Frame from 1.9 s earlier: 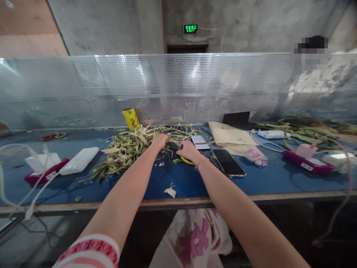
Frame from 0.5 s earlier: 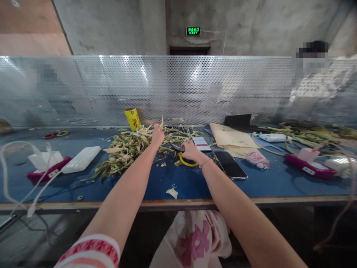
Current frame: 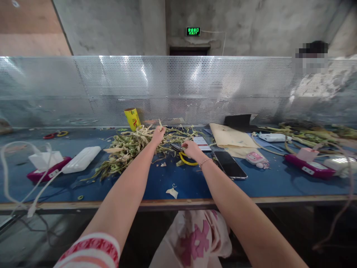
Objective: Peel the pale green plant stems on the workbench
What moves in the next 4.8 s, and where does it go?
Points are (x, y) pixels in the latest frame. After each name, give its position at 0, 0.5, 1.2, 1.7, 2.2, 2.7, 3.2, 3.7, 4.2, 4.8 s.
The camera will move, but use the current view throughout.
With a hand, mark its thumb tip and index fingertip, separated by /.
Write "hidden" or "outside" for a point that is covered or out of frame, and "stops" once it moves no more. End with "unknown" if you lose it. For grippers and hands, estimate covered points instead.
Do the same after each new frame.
pale green plant stem: hidden (179, 140) (181, 135) (178, 132) (182, 133) (175, 136) stops
right hand: (187, 152)/(181, 148) (185, 146)/(181, 142) (184, 144)/(181, 141) (181, 145)/(181, 140) (184, 143)/(182, 137) (176, 144)/(175, 137) (175, 146)/(174, 139) (178, 143)/(181, 142) (175, 144)/(177, 144) (177, 142)/(181, 143)

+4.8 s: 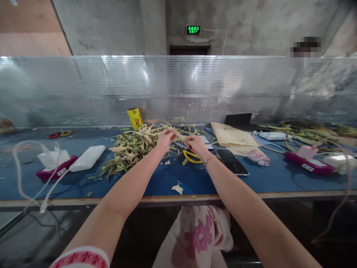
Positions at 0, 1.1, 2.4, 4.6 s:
left hand: (178, 130)/(173, 133) (180, 133)/(178, 134) (172, 138)/(172, 137) (160, 139)/(161, 138)
right hand: (181, 140)/(184, 141) (180, 143)/(183, 144) (179, 146)/(178, 143) (179, 146)/(178, 145)

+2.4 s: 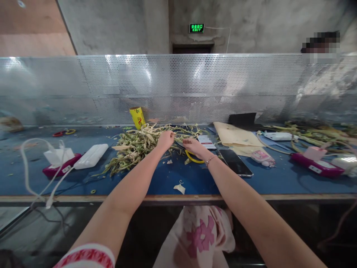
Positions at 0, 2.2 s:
left hand: (174, 137)/(175, 136) (162, 138)/(164, 137)

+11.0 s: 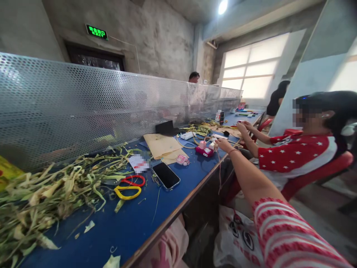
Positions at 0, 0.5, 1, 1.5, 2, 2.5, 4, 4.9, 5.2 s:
short green plant stem: hidden hidden hidden hidden hidden hidden (104, 178) (115, 177) (114, 177)

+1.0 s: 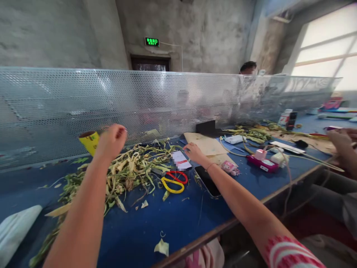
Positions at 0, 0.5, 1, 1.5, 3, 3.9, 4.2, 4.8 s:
short green plant stem: hidden hidden hidden hidden (155, 164) (163, 164) stops
left hand: (125, 135)/(124, 133) (140, 166)/(139, 161) (136, 158)/(137, 156) (151, 158)/(150, 154) (151, 167)/(151, 170) (163, 169)/(159, 173) (162, 167)/(157, 171) (160, 167)/(157, 167)
right hand: (187, 152)/(184, 150) (188, 162)/(185, 159) (187, 158)/(184, 157) (179, 148)/(177, 148) (159, 166)/(159, 166) (169, 157)/(167, 162) (165, 158)/(166, 161) (164, 158)/(166, 162)

